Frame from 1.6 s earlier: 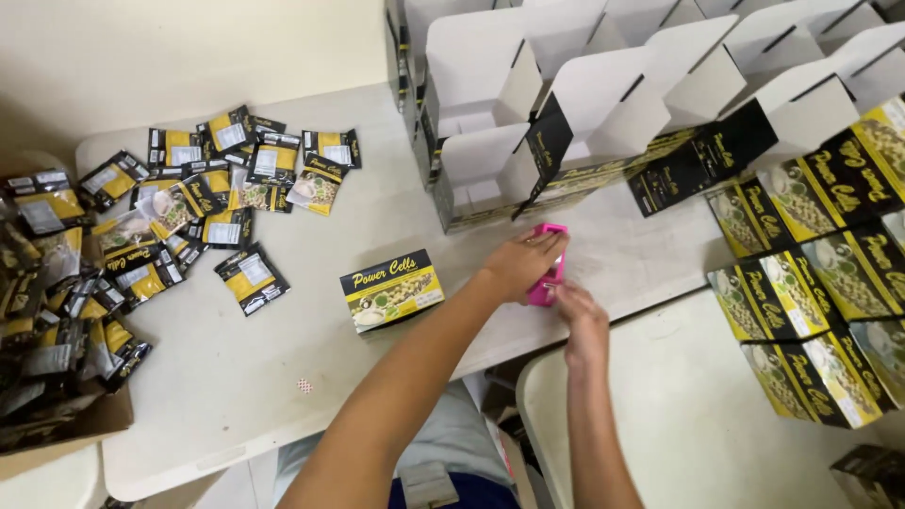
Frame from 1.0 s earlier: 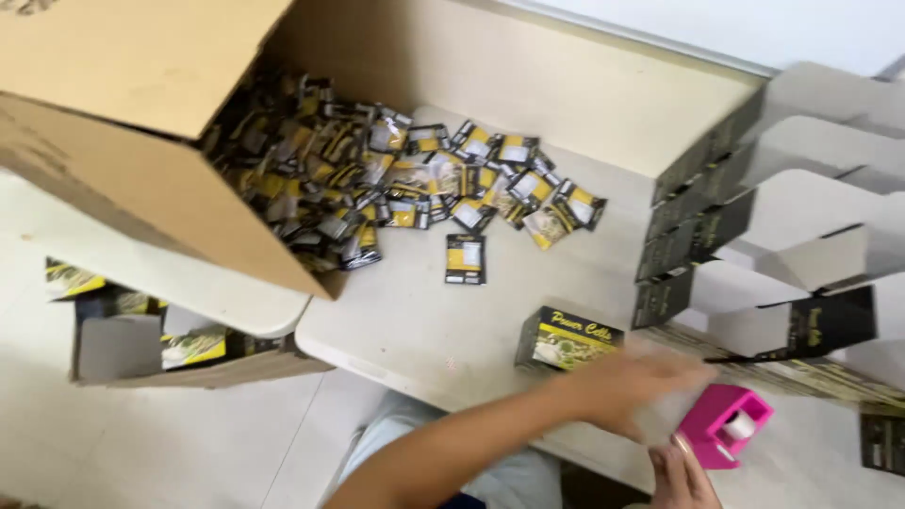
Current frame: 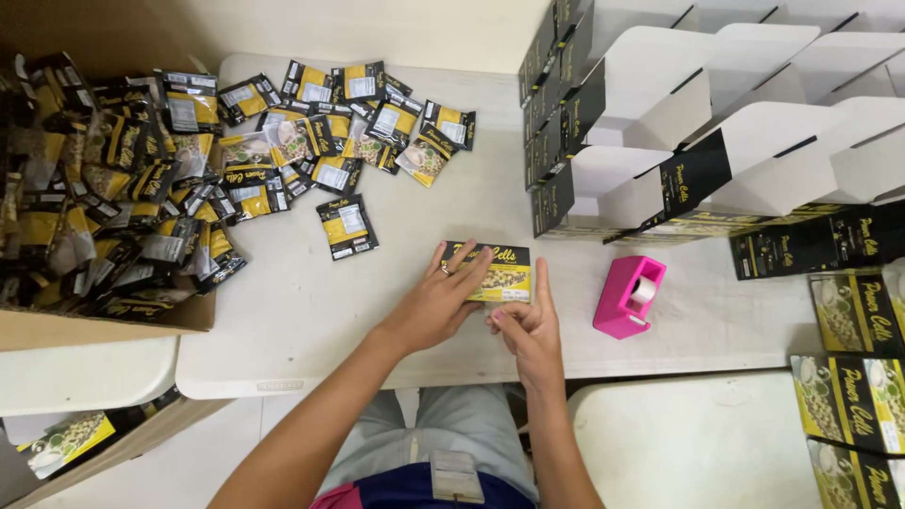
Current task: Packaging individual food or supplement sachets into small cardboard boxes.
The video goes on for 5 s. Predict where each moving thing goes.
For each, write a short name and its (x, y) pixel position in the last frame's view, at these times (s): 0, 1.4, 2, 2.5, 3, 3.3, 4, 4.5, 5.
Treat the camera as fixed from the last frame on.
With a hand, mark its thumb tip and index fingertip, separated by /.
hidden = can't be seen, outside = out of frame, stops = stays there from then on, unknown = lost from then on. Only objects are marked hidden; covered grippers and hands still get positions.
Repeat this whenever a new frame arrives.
closed black and yellow Power Cells box: (488, 273) (491, 266) (457, 261) (861, 398) hidden hidden hidden hidden hidden
open small box with white flaps: (594, 195) (594, 195) (594, 195) (594, 195) (594, 195) (606, 198) (553, 234) (544, 231) (544, 231)
stack of black and yellow sachets: hidden hidden hidden hidden hidden hidden hidden (349, 234) (360, 290)
left hand: (476, 307)/(488, 254) (480, 297)/(501, 282) (474, 306)/(485, 262) (545, 347)/(547, 246) (470, 283)/(448, 239) (590, 215)/(549, 196) (476, 234)/(467, 232) (368, 244)/(346, 204) (339, 286)/(311, 261)
right hand: (497, 313)/(543, 263) (493, 298)/(535, 261) (490, 305)/(543, 252) (813, 413)/outside (832, 369)/(893, 370) (689, 232)/(718, 233) (636, 269)/(630, 267) (373, 167)/(383, 139) (374, 302)/(383, 259)

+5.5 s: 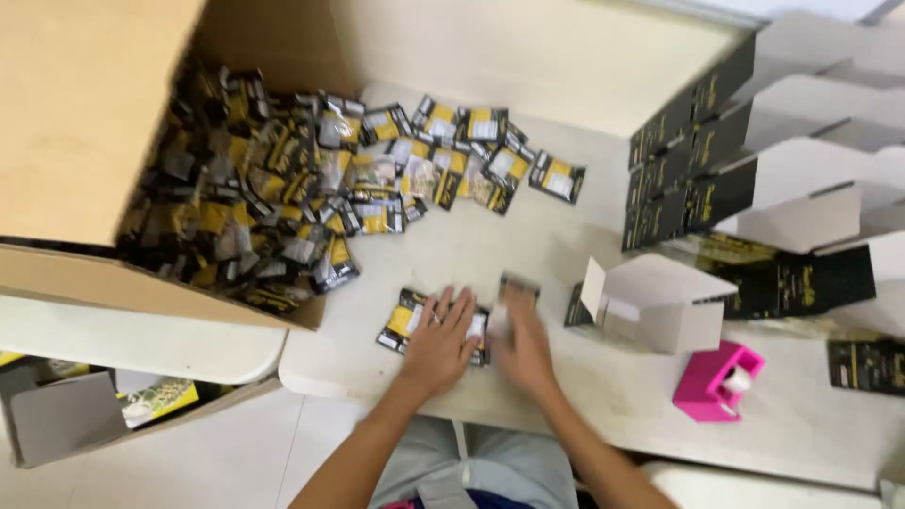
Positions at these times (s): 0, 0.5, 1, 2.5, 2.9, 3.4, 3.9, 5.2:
open small box with white flaps: (649, 304) (649, 304) (649, 304) (649, 304) (649, 304) (649, 304) (649, 304) (671, 326)
stack of black and yellow sachets: (445, 328) (452, 340) (446, 349) (489, 336) (484, 364) (504, 367) (683, 346) (660, 348)
left hand: (477, 340)/(469, 299) (470, 338)/(466, 301) (414, 359)/(401, 314) (473, 348)/(477, 311) (468, 371)/(471, 310) (475, 375)/(486, 350) (644, 343)/(660, 335) (647, 363)/(647, 318)
right hand: (489, 339)/(510, 293) (487, 402)/(499, 340) (422, 223)/(429, 180) (493, 371)/(492, 333) (497, 396)/(516, 326) (517, 385)/(526, 354) (686, 373)/(694, 345) (649, 368)/(666, 332)

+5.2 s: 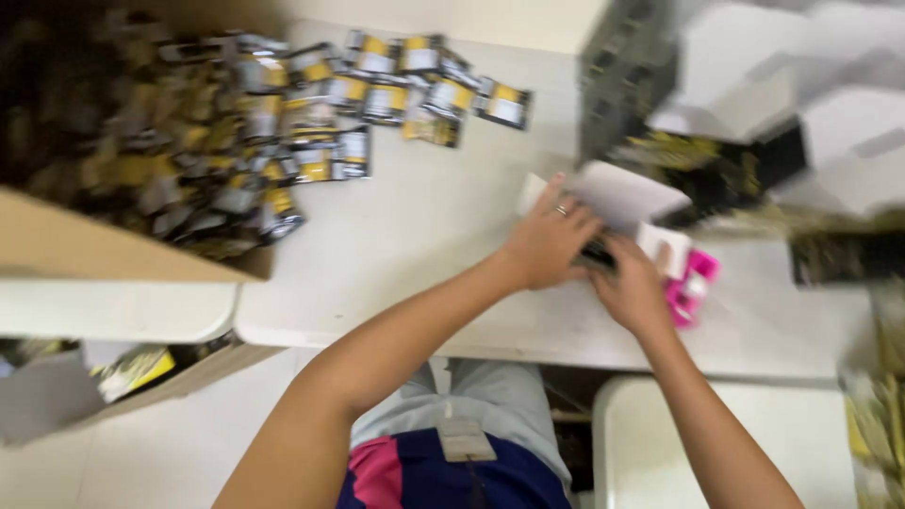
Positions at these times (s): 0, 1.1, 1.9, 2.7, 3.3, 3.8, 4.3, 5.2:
stack of black and yellow sachets: (597, 250) (555, 226) stops
stack of black and yellow sachets: hidden hidden hidden hidden (416, 310) (387, 288) (389, 287) (400, 282)
large brown carton of sachets: (113, 141) (113, 141) outside (13, 166) stops
left hand: (583, 266)/(580, 222) (312, 158)/(252, 124) (136, 277)/outside (343, 211)/(305, 176) (354, 302)/(362, 260) (403, 310)/(399, 276) (406, 303)/(394, 276) (358, 304)/(349, 258)
right hand: (587, 271)/(601, 234) (415, 283)/(405, 264) (300, 275)/(281, 216) (418, 198)/(428, 178) (411, 332)/(402, 303) (414, 224)/(440, 195) (458, 374)/(461, 328) (458, 218)/(469, 204)

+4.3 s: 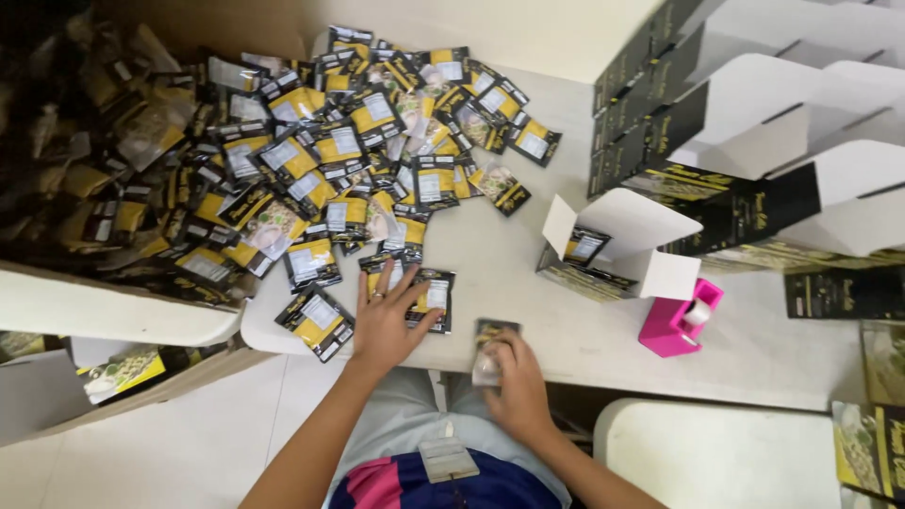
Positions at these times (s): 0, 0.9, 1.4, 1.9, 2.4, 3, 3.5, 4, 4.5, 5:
open small box with white flaps: (617, 249) (617, 249) (617, 249) (617, 249) (617, 249) (617, 249) (617, 249) (617, 249) (617, 249) (627, 268)
stack of black and yellow sachets: (421, 294) (430, 289) (454, 305) (448, 293) (453, 295) (474, 303) (674, 262) (623, 276) (620, 281) (617, 297)
left hand: (438, 312)/(427, 284) (389, 309)/(382, 263) (416, 369)/(400, 297) (439, 342)/(432, 280) (434, 316)/(429, 249) (467, 319)/(466, 290) (645, 272)/(659, 258) (592, 268)/(589, 269) (601, 271)/(606, 265) (597, 321)/(600, 267)
right hand: (484, 386)/(490, 339) (488, 231)/(500, 218) (493, 389)/(518, 311) (457, 335)/(481, 279) (465, 320)/(475, 247) (500, 317)/(489, 290) (677, 284)/(685, 255) (631, 295)/(628, 276) (609, 301)/(618, 269) (613, 323)/(619, 282)

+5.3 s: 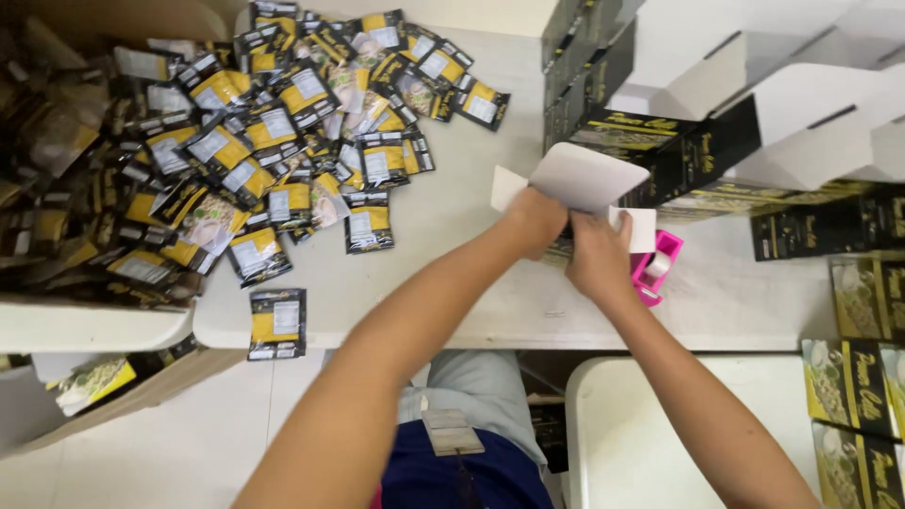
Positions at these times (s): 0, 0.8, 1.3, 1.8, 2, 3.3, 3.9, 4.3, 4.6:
stack of black and yellow sachets: hidden (302, 287) (382, 272) (389, 269) (381, 264) (355, 264) (365, 278) (382, 274) (422, 266)
left hand: (538, 243)/(547, 225) (313, 314)/(301, 270) (404, 289)/(395, 246) (392, 284)/(377, 247) (396, 285)/(383, 246) (313, 288)/(270, 255) (306, 296)/(279, 256) (356, 296)/(346, 248) (389, 293)/(388, 244)
right hand: (581, 253)/(571, 214) (377, 261)/(372, 229) (399, 217)/(394, 197) (433, 251)/(425, 233) (410, 258)/(412, 219) (353, 242)/(362, 222) (327, 274)/(323, 230) (412, 270)/(391, 226) (440, 284)/(419, 216)

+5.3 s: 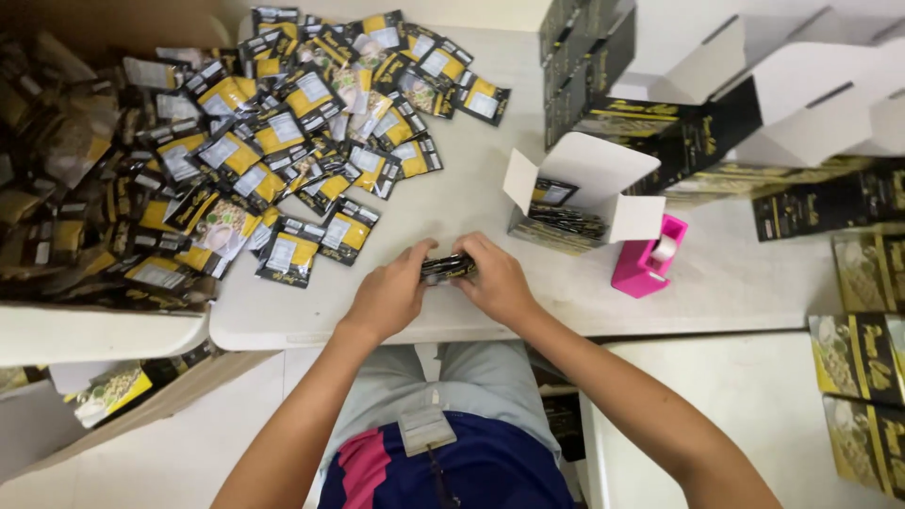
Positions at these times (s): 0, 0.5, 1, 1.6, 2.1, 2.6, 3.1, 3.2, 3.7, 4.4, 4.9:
open small box with white flaps: (580, 195) (580, 195) (570, 189) (529, 202) (555, 217) (555, 217) (555, 217) (555, 217) (559, 221) (558, 203) (562, 212)
stack of black and yellow sachets: (447, 267) (479, 291) (473, 293) (587, 226) (597, 229) (564, 237) (561, 233) (562, 236) (570, 234) (560, 228) (544, 222)
left hand: (424, 284)/(427, 253) (469, 300)/(463, 278) (576, 260)/(577, 196) (534, 262)/(546, 236) (561, 220)/(592, 194) (539, 212)/(536, 217) (529, 233)/(537, 233) (521, 234)/(529, 230) (529, 236)/(560, 205) (540, 221)/(534, 223) (365, 282)/(308, 231)
right hand: (455, 284)/(458, 252) (478, 307)/(468, 270) (486, 299)/(484, 284) (582, 234)/(578, 202) (581, 242)/(587, 212) (588, 238)/(572, 217) (583, 250)/(577, 232) (579, 252)/(573, 233) (587, 242)/(584, 228) (580, 232)/(569, 207) (540, 263)/(544, 238)

